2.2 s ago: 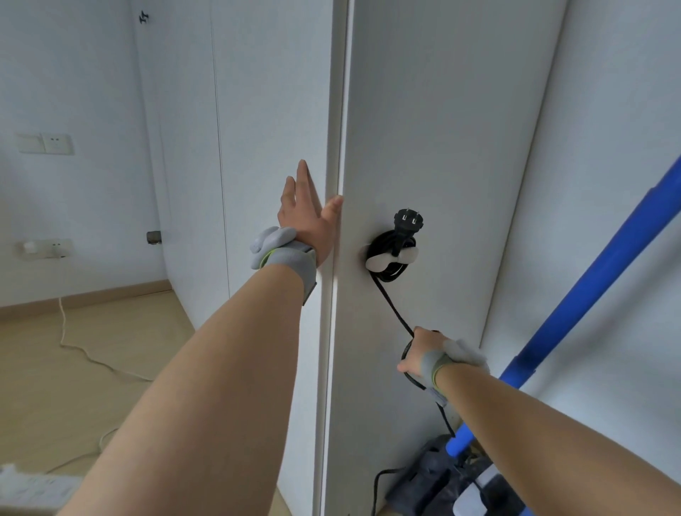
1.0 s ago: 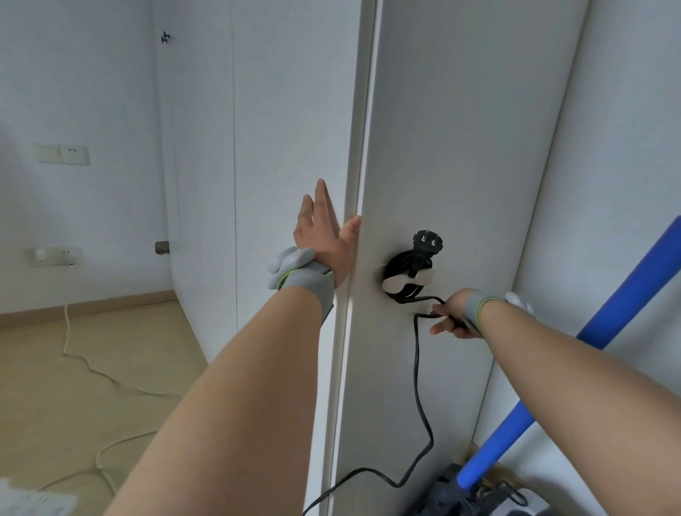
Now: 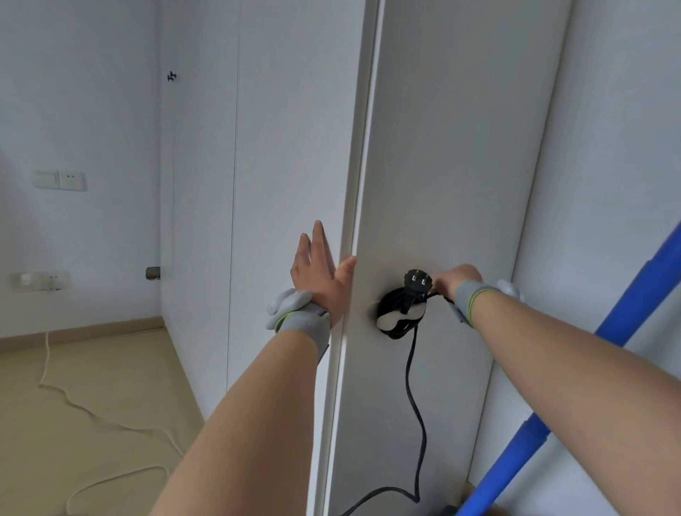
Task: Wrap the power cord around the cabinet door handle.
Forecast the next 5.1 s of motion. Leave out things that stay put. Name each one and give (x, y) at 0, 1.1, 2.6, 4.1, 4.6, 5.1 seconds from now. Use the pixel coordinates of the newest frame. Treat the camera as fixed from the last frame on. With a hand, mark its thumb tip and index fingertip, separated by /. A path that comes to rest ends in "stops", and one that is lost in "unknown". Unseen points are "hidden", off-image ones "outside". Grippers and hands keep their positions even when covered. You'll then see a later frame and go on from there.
black power cord with plug: (401, 329) (403, 329) (400, 328) (400, 334) (393, 306) (400, 330)
right hand: (437, 288)/(443, 287) (380, 273)/(377, 282) (416, 354)/(421, 369) (382, 274)/(367, 294) (370, 356)/(365, 363) (391, 355)/(394, 378)

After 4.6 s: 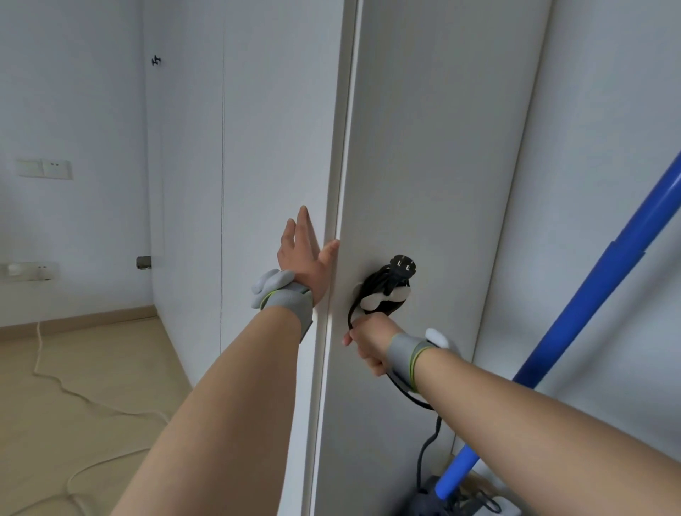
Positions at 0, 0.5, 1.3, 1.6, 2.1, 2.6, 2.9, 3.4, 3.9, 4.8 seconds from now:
black power cord with plug: (376, 286) (383, 309) (383, 309) (382, 309) (383, 309) (419, 399) (379, 285) (384, 309) stops
right hand: (354, 333)/(349, 339) (375, 333)/(377, 354) (404, 279)/(433, 274) (393, 239)/(417, 242) (389, 231)/(376, 250) (361, 293)/(365, 303) (361, 327)/(361, 343) (362, 323)/(366, 348) (370, 327)/(375, 352) (390, 306)/(418, 313)

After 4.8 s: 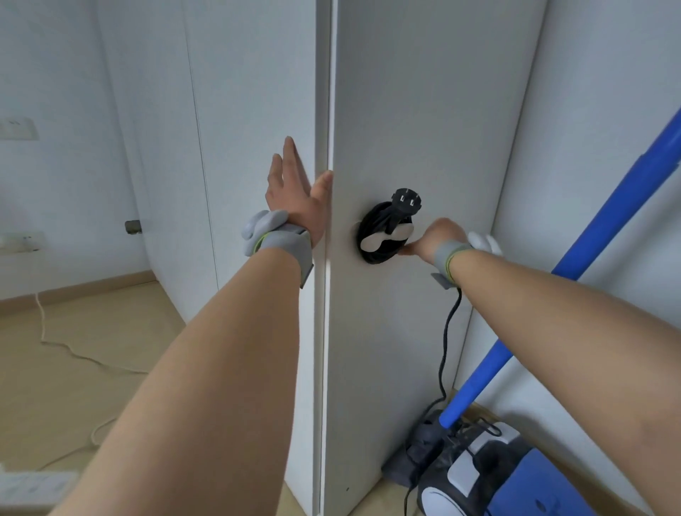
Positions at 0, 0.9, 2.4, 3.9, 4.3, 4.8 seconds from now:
black power cord with plug: (384, 251) (387, 248) (382, 249) (384, 249) (385, 252) (371, 230)
left hand: (322, 169)/(283, 136) (325, 176)/(284, 139) (369, 265)/(374, 278) (397, 295)/(396, 299) (428, 267)/(444, 271) unknown
right hand: (392, 248)/(422, 253) (380, 158)/(380, 170) (398, 323)/(387, 336) (438, 303)/(447, 326) (456, 305)/(441, 292) (455, 293)/(451, 290)

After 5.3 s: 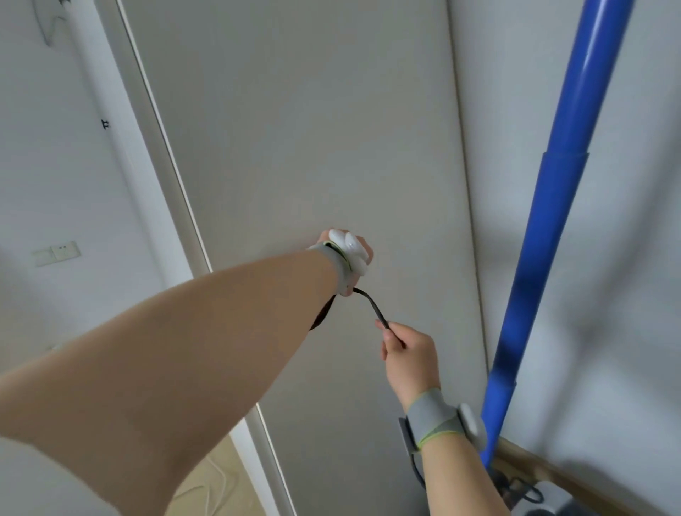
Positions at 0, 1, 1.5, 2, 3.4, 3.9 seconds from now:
black power cord with plug: (367, 298) (305, 317) (304, 317) (302, 319) stops
left hand: (345, 272)/(355, 270) (330, 265)/(323, 270) (302, 243)/(308, 264) (282, 238)/(306, 253) (264, 277)/(255, 281) (264, 287)/(255, 302)
right hand: (390, 331)/(374, 325) (380, 321)/(367, 330) (355, 306)/(353, 333) (341, 321)/(322, 330) (289, 346)/(260, 342) (286, 347)/(263, 344)

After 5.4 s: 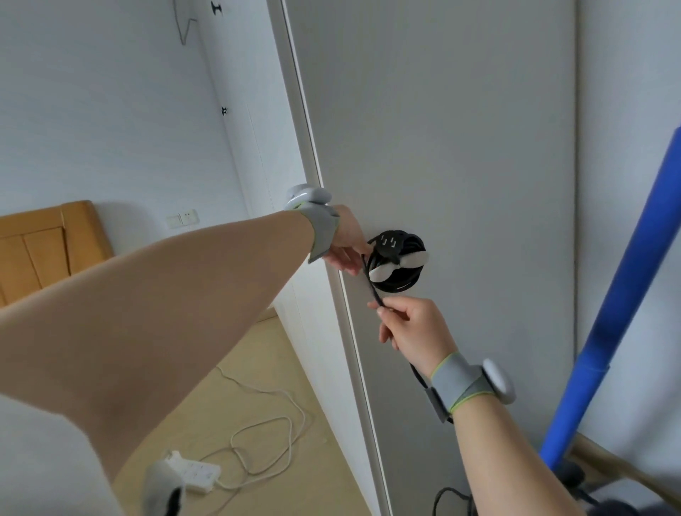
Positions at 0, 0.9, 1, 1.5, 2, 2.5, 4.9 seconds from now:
left hand: (370, 250)/(363, 258) (372, 265)/(360, 262) (368, 264)/(360, 266) (367, 266)/(368, 286) (396, 310)/(394, 309) (426, 309)/(433, 316) (420, 226)/(428, 220)
right hand: (380, 306)/(364, 310) (428, 364)/(410, 374) (429, 360)/(413, 374) (426, 357)/(439, 392) (449, 368)/(446, 385) (475, 355)/(462, 365) (465, 302)/(449, 294)

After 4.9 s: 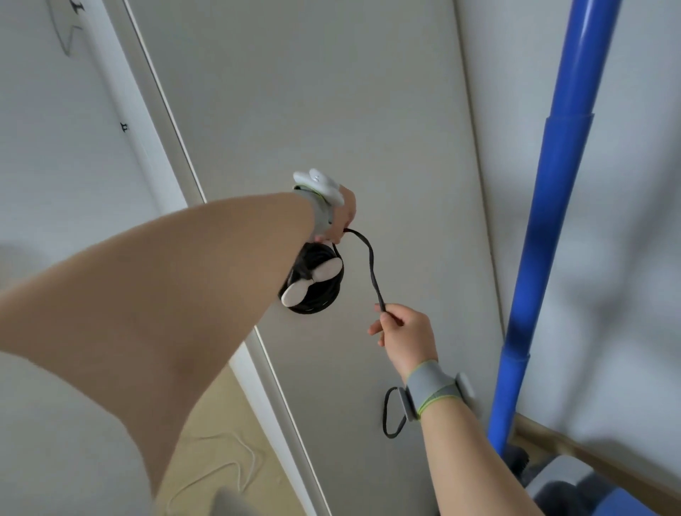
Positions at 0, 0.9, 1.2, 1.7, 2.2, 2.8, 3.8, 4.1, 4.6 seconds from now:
left hand: (333, 236)/(337, 229) (359, 216)/(355, 225) (317, 214)/(310, 219) (333, 204)/(331, 218) (311, 215)/(321, 204) (264, 229)/(268, 237) (273, 300)/(258, 274) (287, 302)/(272, 294) (298, 322)/(288, 341)
right hand: (387, 312)/(370, 306) (359, 277)/(371, 307) (386, 302)/(382, 322) (353, 291)/(349, 310) (382, 276)/(366, 282) (345, 270)/(331, 283) (286, 364)/(279, 383) (308, 369)/(302, 395) (332, 376)/(337, 403)

